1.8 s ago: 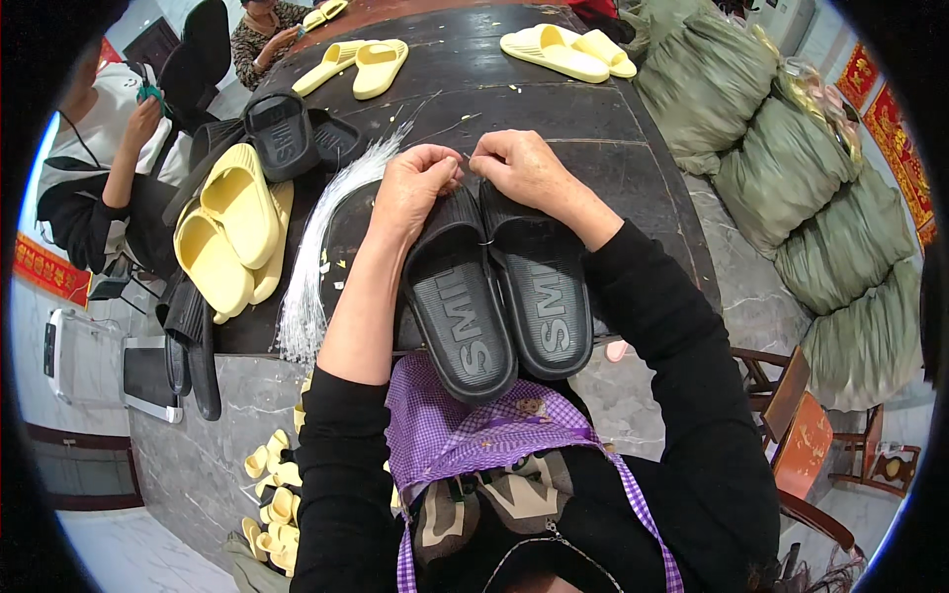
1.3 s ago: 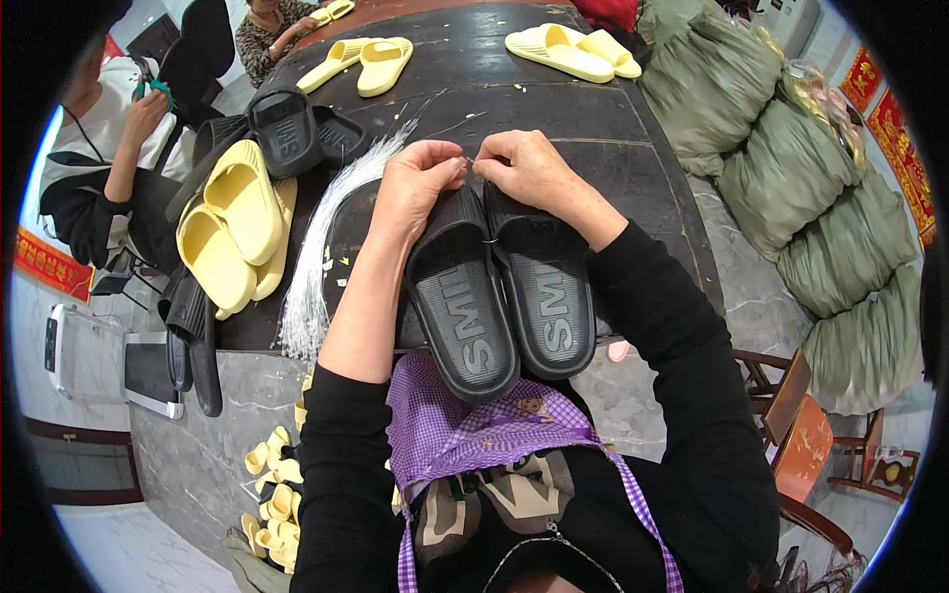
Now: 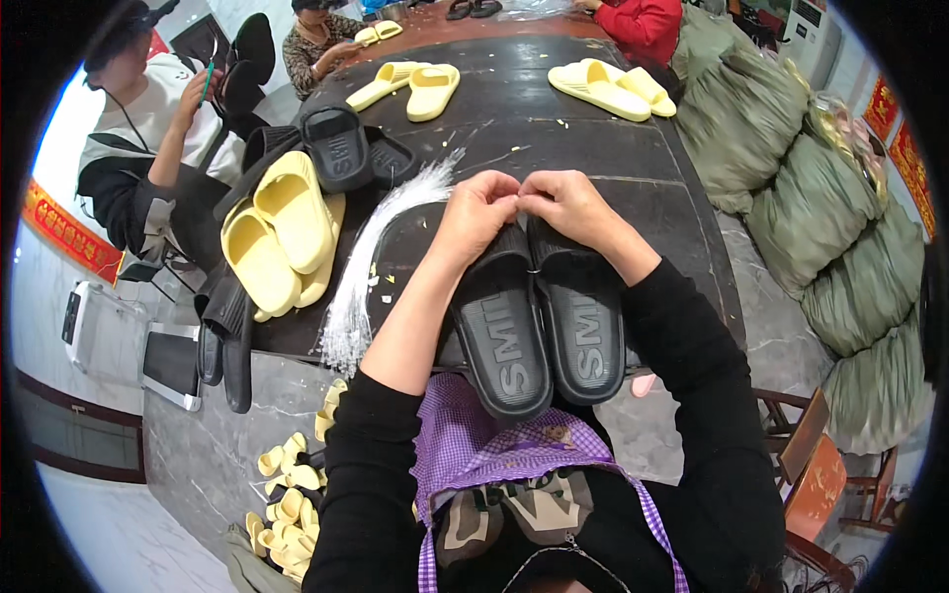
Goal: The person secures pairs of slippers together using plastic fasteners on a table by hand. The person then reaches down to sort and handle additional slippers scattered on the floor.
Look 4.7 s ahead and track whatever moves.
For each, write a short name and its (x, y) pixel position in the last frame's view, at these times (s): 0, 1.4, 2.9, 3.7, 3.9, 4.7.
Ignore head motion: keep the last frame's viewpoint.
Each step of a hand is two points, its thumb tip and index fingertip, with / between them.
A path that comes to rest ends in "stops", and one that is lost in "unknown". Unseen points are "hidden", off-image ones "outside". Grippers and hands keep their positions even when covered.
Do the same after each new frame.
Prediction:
thin plastic fastener: (519, 196) (516, 191) (521, 194) (523, 200) (524, 213) (528, 267)
right hand: (523, 199)/(524, 196) (523, 194)/(526, 190) (529, 199)/(532, 184) (530, 192)/(528, 181) (529, 193)/(526, 184) (567, 181)/(567, 169)

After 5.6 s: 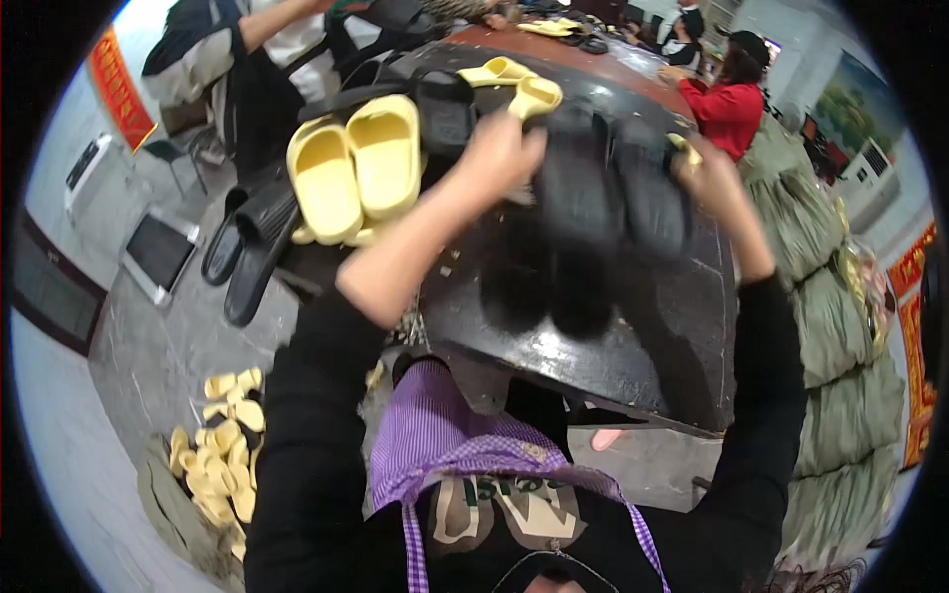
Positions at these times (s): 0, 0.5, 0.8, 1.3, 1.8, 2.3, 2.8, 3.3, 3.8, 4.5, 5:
black slipper: (575, 181) (473, 103) (473, 103) hidden hidden hidden hidden hidden hidden hidden hidden
black slipper: (652, 187) (518, 91) (518, 91) hidden hidden hidden hidden hidden hidden hidden hidden
green woven sack: (171, 511) (171, 511) (171, 511) (171, 511) (171, 511) (171, 511) (171, 511) (227, 541) outside outside outside
left hand: (522, 141)/(500, 129) (336, 318)/(342, 311) (388, 448)/(390, 449) (381, 499)/(382, 498) (435, 575)/(436, 573) (450, 588)/(452, 583) (390, 557)/(380, 560) (361, 543)/(347, 540) outside (339, 495)/(345, 498) (343, 500)/(347, 500)
right hand: (672, 163)/(669, 153) (609, 201)/(598, 194) (578, 256)/(566, 251) (545, 422)/(524, 421) (505, 386)/(497, 385) (487, 372)/(480, 372) (439, 404)/(438, 405) (408, 432)/(411, 435) (405, 438)/(407, 441) (376, 412)/(375, 407) (356, 442)/(361, 440)

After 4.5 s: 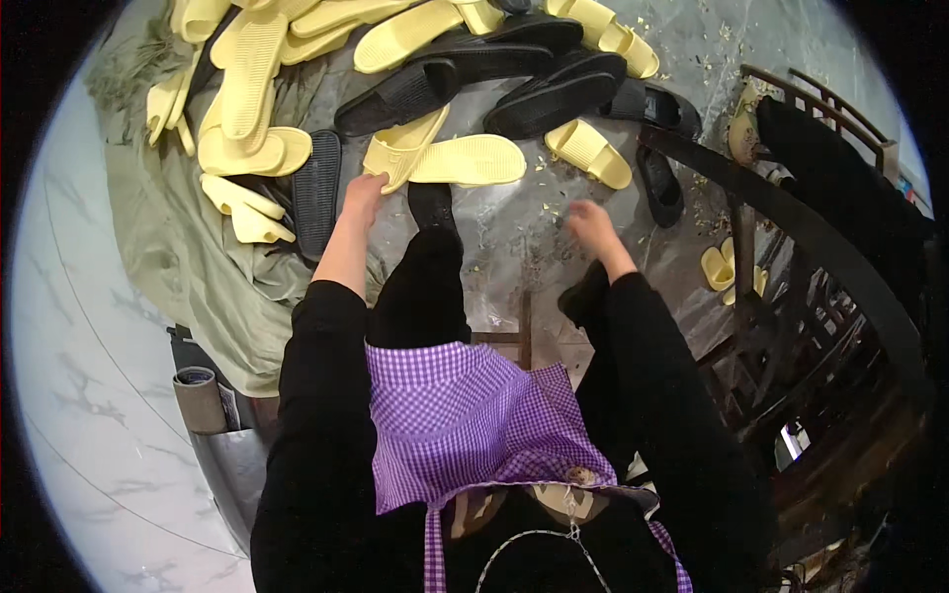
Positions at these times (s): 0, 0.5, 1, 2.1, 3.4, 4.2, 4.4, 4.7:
yellow slipper: (403, 145) (402, 150) (372, 188) (562, 513) (574, 519) (565, 500) (570, 502) (588, 519)
yellow slipper: (466, 160) (464, 165) (544, 214) (658, 484) (661, 545) (661, 544) (663, 548) (670, 556)
left hand: (388, 176)/(383, 178) (376, 170)/(379, 173) (347, 220)/(345, 216) (510, 526)/(512, 539) (538, 524)/(559, 529) (522, 515)/(545, 516) (523, 516)/(547, 518) (540, 531)/(564, 532)
right hand: (568, 219)/(570, 204) (497, 174)/(499, 173) (592, 253)/(583, 249) (637, 488)/(634, 475) (610, 554)/(630, 527) (607, 542)/(624, 523) (610, 545)/(627, 526) (614, 549)/(634, 531)

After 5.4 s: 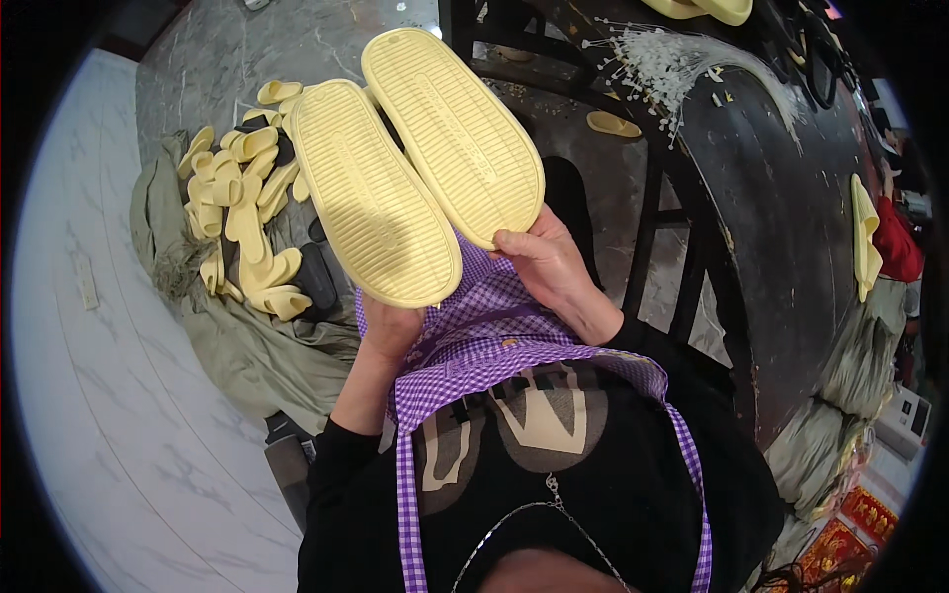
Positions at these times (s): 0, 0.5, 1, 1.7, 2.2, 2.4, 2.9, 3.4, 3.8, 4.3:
yellow slipper: (374, 196) (369, 184) (355, 182) (344, 181) (522, 119) (638, 142) (727, 132) (729, 182) (710, 179) (721, 183)
yellow slipper: (454, 136) (458, 123) (447, 132) (437, 127) (744, 148) (791, 213) (778, 233) (793, 267) (809, 277) (818, 282)
left hand: (423, 273)/(424, 249) (428, 275)/(427, 248) (390, 261)/(361, 217) (385, 243)/(365, 210) (431, 50)/(459, 17) (653, 9)/(678, 28) (803, 102)/(804, 126) (790, 109)/(802, 136) (769, 90)/(781, 116) (782, 99)/(790, 123)
right hand: (499, 233)/(492, 196) (508, 240)/(501, 196) (495, 245)/(489, 201) (488, 243)/(482, 196) (843, 233)/(831, 195) (873, 235)/(862, 209) (848, 226)/(838, 208) (828, 279)/(838, 258) (836, 290)/(846, 255) (842, 294)/(856, 264)

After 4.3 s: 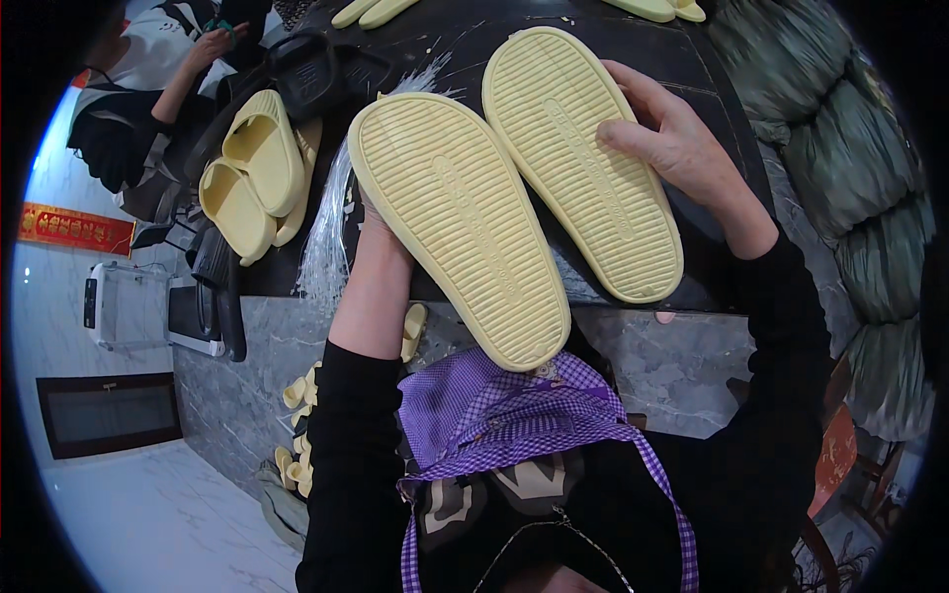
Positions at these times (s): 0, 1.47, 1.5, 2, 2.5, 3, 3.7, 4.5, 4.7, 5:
yellow slipper: (460, 227) (457, 231) (457, 231) (468, 228) (493, 203) (467, 196) stops
yellow slipper: (583, 163) (580, 169) (579, 170) (613, 153) (606, 157) (558, 171) (559, 182) stops
left hand: (382, 129)/(414, 119) (379, 115)/(410, 105) (379, 118)/(410, 108) (407, 104)/(448, 107) (506, 60)/(483, 66) (356, 126)/(359, 126) (347, 109)/(349, 109) (337, 151)/(340, 147) (334, 156)/(338, 152) (331, 163)/(335, 162)
right hand: (602, 133)/(591, 68) (599, 140)/(590, 77) (599, 139)/(590, 77) (626, 111)/(619, 54) (596, 91)/(586, 48) (592, 131)/(587, 93) (605, 80)/(608, 69) (387, 112)/(385, 110) (392, 113)/(389, 109) (402, 70)/(401, 68)

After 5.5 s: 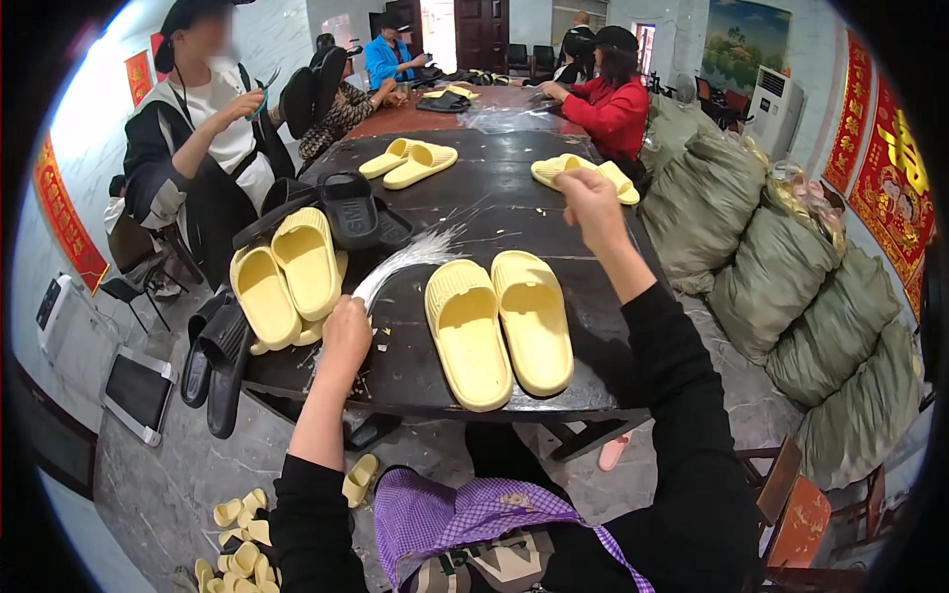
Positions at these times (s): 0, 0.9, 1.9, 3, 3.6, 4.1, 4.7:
thin plastic fastener: (552, 208) hidden hidden hidden hidden (539, 255) (532, 265)
left hand: (357, 311)/(360, 307) (481, 323)/(431, 148) (585, 236)/(620, 117) (475, 352)/(466, 358) (455, 347)/(450, 358) (493, 346)/(492, 360) (532, 310)/(537, 314)
right hand: (561, 178)/(553, 182) (563, 233)/(557, 238) (549, 251)/(544, 250) (512, 313)/(502, 314) (529, 270)/(508, 263) (556, 254)/(545, 251) (545, 260)/(537, 258)

